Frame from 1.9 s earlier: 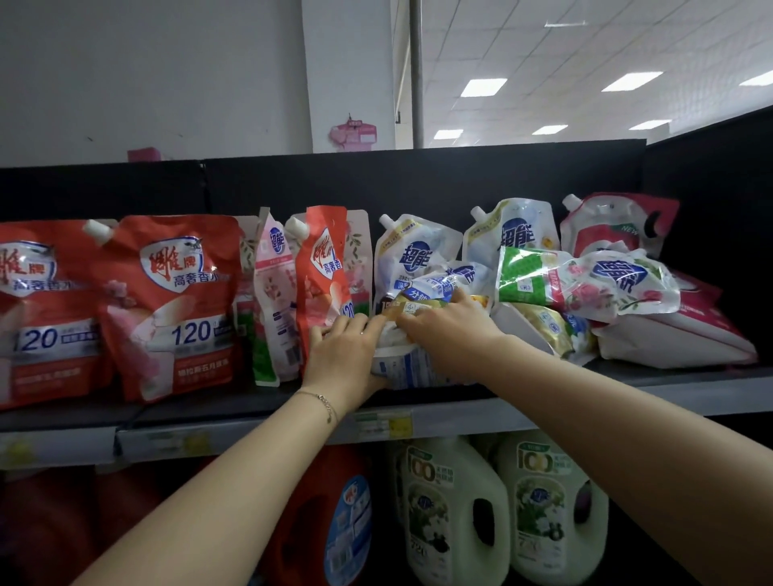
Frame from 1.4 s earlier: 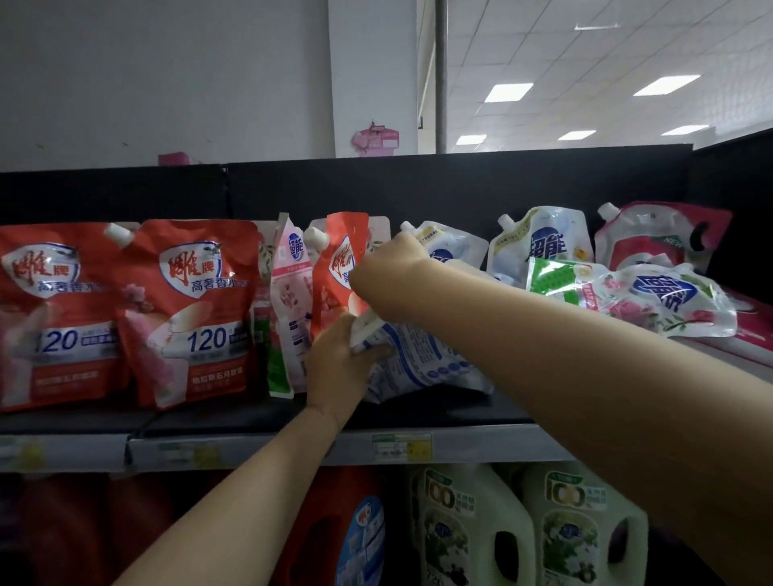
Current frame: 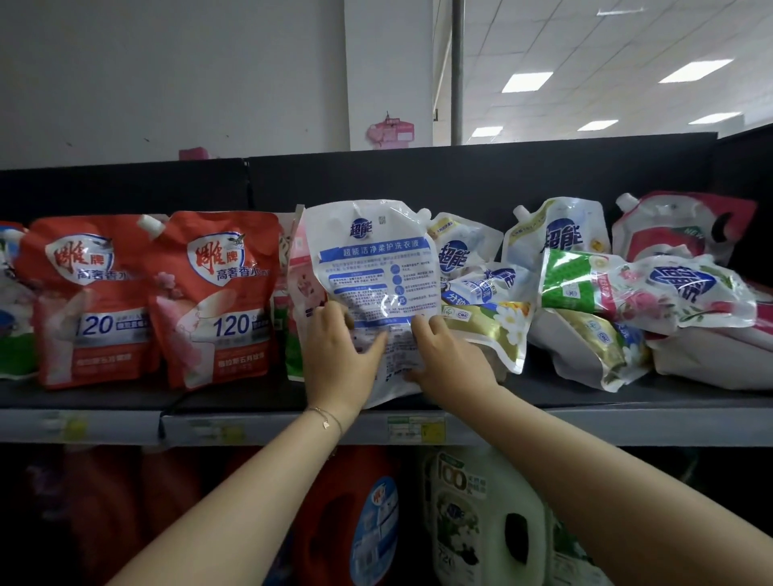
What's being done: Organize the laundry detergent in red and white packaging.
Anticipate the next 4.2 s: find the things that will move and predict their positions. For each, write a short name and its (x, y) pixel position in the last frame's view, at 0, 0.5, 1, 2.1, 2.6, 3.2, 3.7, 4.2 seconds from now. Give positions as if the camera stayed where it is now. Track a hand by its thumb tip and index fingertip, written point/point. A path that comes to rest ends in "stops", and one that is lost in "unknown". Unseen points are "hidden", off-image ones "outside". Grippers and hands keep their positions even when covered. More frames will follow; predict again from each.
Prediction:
white and yellow floral detergent pouch: (483, 308) (483, 308) (495, 290) (489, 280) (487, 278) (477, 271) (484, 281) (484, 281)
left hand: (387, 332)/(352, 326) (446, 336)/(450, 326) (502, 371)/(498, 300) (479, 367)/(493, 299) (518, 353)/(475, 289) (507, 349)/(467, 278) (556, 343)/(541, 309) (560, 321)/(555, 320)
right hand: (407, 373)/(416, 328) (480, 347)/(492, 349) (508, 310)/(513, 324) (514, 304)/(528, 293) (502, 288)/(521, 281) (490, 303)/(492, 283) (557, 308)/(559, 317) (640, 320)/(637, 322)

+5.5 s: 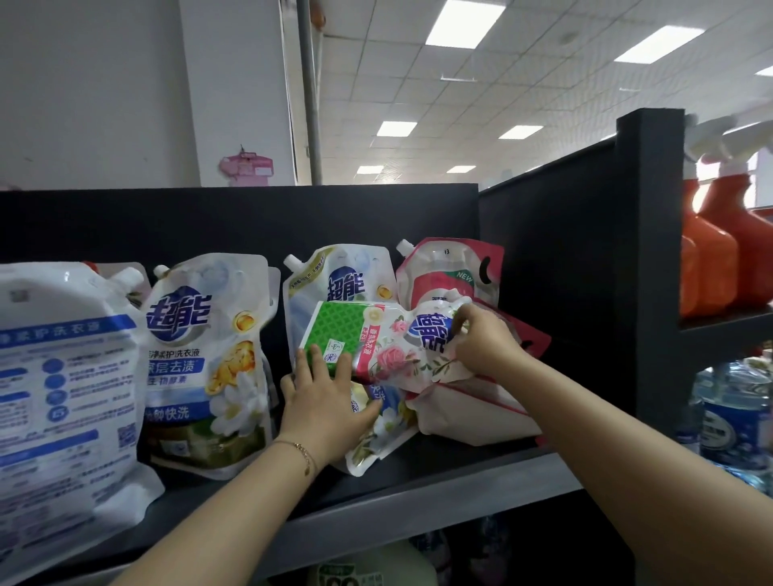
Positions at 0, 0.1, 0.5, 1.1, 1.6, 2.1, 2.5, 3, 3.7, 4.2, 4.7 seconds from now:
pink, green and white detergent pouch: (386, 342) (386, 342) (351, 317) (299, 286) (289, 353) (289, 359) (295, 360) stops
white, pale blue and gold detergent pouch: (380, 425) (380, 425) (380, 425) (356, 394) (376, 385) (378, 389) (390, 388) (395, 398) (396, 383) (388, 355) (367, 369)
left hand: (382, 393)/(343, 347) (388, 388)/(343, 343) (369, 360)/(340, 331) (281, 283)/(268, 285) (262, 302)/(256, 313) (297, 344)/(260, 325) (377, 385)/(371, 371) (394, 361)/(367, 365) (361, 345)/(362, 364) (339, 347)/(352, 358) (364, 334)/(359, 344)
right hand: (464, 339)/(452, 330) (462, 327)/(441, 314) (385, 276)/(359, 268) (317, 441)/(333, 373) (377, 408)/(346, 373) (368, 428)/(350, 376) (406, 390)/(417, 390) (440, 420)/(438, 400) (437, 402)/(438, 397) (407, 432)/(430, 401) (408, 433)/(414, 381)

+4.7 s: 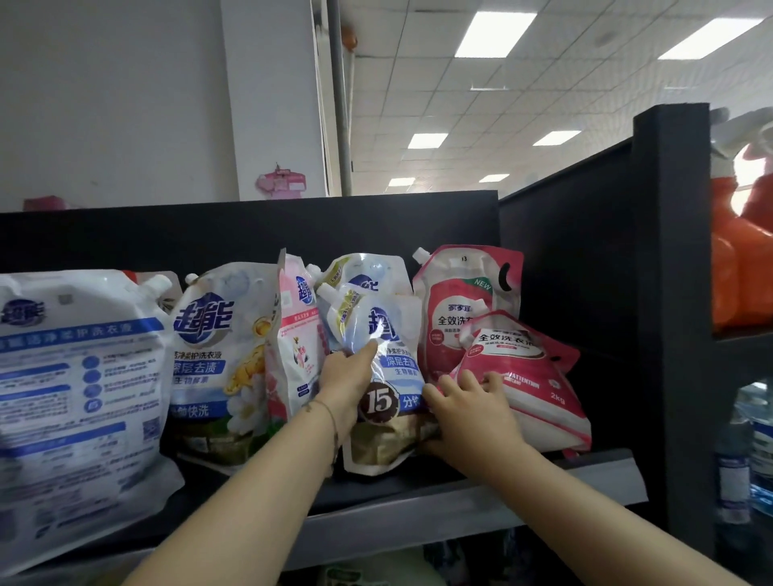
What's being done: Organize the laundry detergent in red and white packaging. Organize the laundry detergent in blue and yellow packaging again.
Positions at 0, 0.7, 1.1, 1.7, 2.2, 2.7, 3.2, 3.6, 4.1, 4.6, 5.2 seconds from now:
white, pale blue and gold detergent pouch: (379, 375) (384, 361) (379, 342) (378, 349) (378, 349) (378, 349) (378, 349) (378, 349) (378, 349) (378, 349) hidden
red and white detergent pouch: (522, 384) (522, 384) (506, 386) (503, 384) (501, 373) (489, 334) (469, 350) (470, 347) (482, 351) (482, 351) hidden
left hand: (376, 340)/(372, 350) (391, 326)/(347, 288) (411, 368)/(414, 360) (477, 345)/(463, 359) (498, 333)/(479, 349) (480, 322)/(478, 335) (468, 357)/(436, 349) (459, 361)/(444, 344) (364, 454)/(351, 439) outside/(44, 572) unknown
right hand: (418, 441)/(426, 388) (415, 410)/(420, 378) (455, 384)/(459, 376) (504, 390)/(525, 353) (503, 403)/(535, 344) (488, 415)/(501, 323) (481, 431)/(483, 331) (475, 396)/(475, 371) (395, 446)/(396, 434) outside/(95, 550) unknown

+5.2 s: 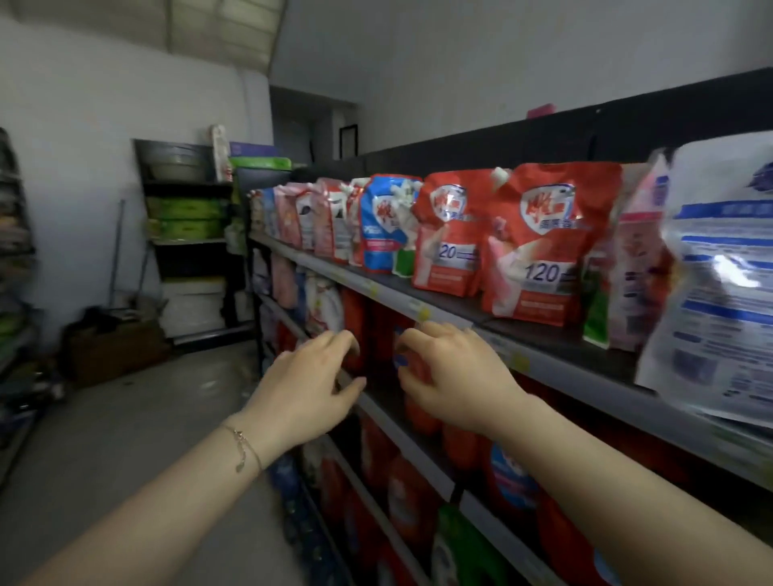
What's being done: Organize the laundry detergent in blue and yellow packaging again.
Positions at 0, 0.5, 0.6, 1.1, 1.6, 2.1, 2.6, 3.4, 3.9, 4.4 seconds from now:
left hand: (372, 374)/(363, 352) (215, 354)/(207, 338) (202, 353)/(195, 337) (186, 312)/(178, 300) (177, 298)/(169, 290) (153, 281)/(148, 273) (128, 267)/(124, 261) (142, 245)/(139, 240) (159, 239)/(158, 235) (198, 230)/(200, 225)
right hand: (396, 365)/(398, 345) (237, 341)/(241, 323) (221, 339)/(225, 321) (200, 298)/(200, 287) (191, 284)/(192, 277) (164, 269)/(166, 264) (145, 255)/(146, 250) (155, 241)/(156, 238) (173, 236)/(174, 233) (205, 228)/(209, 225)

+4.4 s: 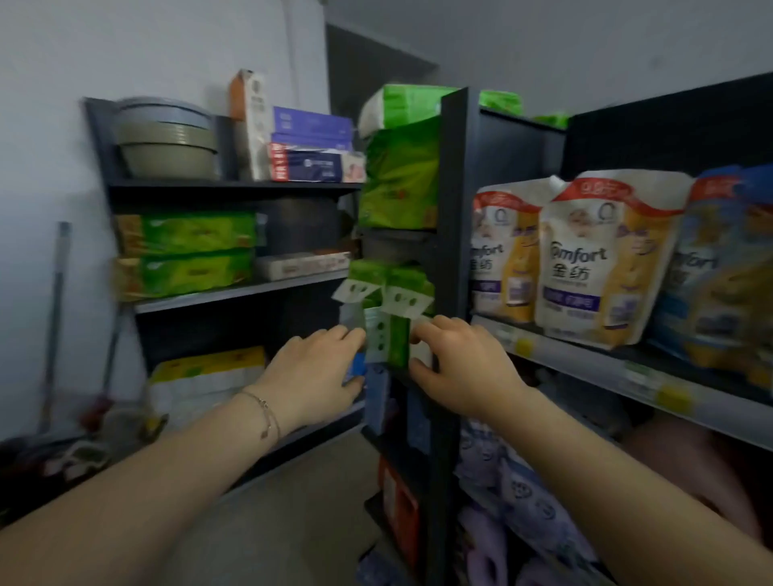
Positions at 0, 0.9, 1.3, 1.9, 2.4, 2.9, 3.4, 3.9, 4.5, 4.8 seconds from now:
blue and yellow Comfort pouch: (707, 268) (707, 268) (723, 262) (724, 269) (745, 263) (764, 267) (758, 265) (746, 259) stops
blue and yellow Comfort pouch: (758, 278) (758, 278) outside outside outside outside outside outside outside outside
left hand: (372, 366)/(370, 338) (688, 341)/(683, 312) (719, 333)/(702, 310) (749, 336)/(664, 263) (742, 313)/(685, 261) (734, 328)/(749, 283) (746, 346)/(757, 291) (759, 354)/(760, 284) (745, 354)/(764, 307) (755, 353)/outside
right hand: (406, 354)/(409, 332) (721, 372)/(724, 365) (756, 367)/(764, 349) outside (746, 324)/outside outside outside (770, 327)/outside outside outside

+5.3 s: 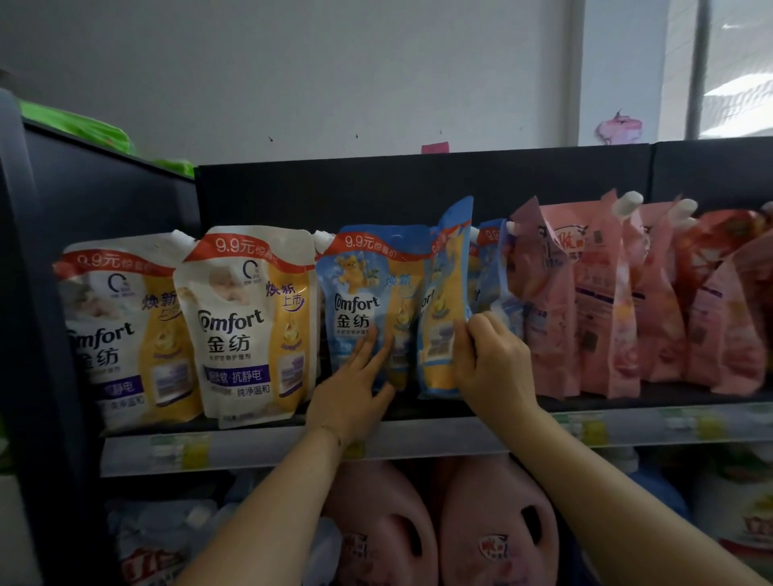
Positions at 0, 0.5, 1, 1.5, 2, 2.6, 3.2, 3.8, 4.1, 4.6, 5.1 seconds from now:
blue and yellow Comfort pouch: (447, 302) (458, 295) (467, 285) (429, 272) (365, 316) stops
blue and yellow Comfort pouch: (498, 284) (498, 284) (498, 284) (498, 284) (498, 284) (498, 284) (502, 307) (497, 309) (482, 313) (487, 297) (486, 289)
left hand: (396, 377)/(397, 326) (378, 374)/(412, 339) (428, 304)/(475, 321) (384, 279)/(400, 277) (360, 336)/(332, 325) (382, 347)/(323, 323) (428, 380)/(430, 368) (429, 399)/(436, 371) (430, 399)/(427, 362) (481, 383)/(466, 324) (476, 366)/(446, 298)
right hand: (462, 321)/(470, 348) (490, 300)/(495, 333) (509, 305)/(506, 340) (493, 311)/(492, 345) (397, 360)/(411, 358) (376, 382)/(422, 354) (484, 345)/(519, 320) (484, 328)/(518, 306) (483, 337)/(493, 312) (471, 331)/(466, 317) (473, 293)/(492, 291)

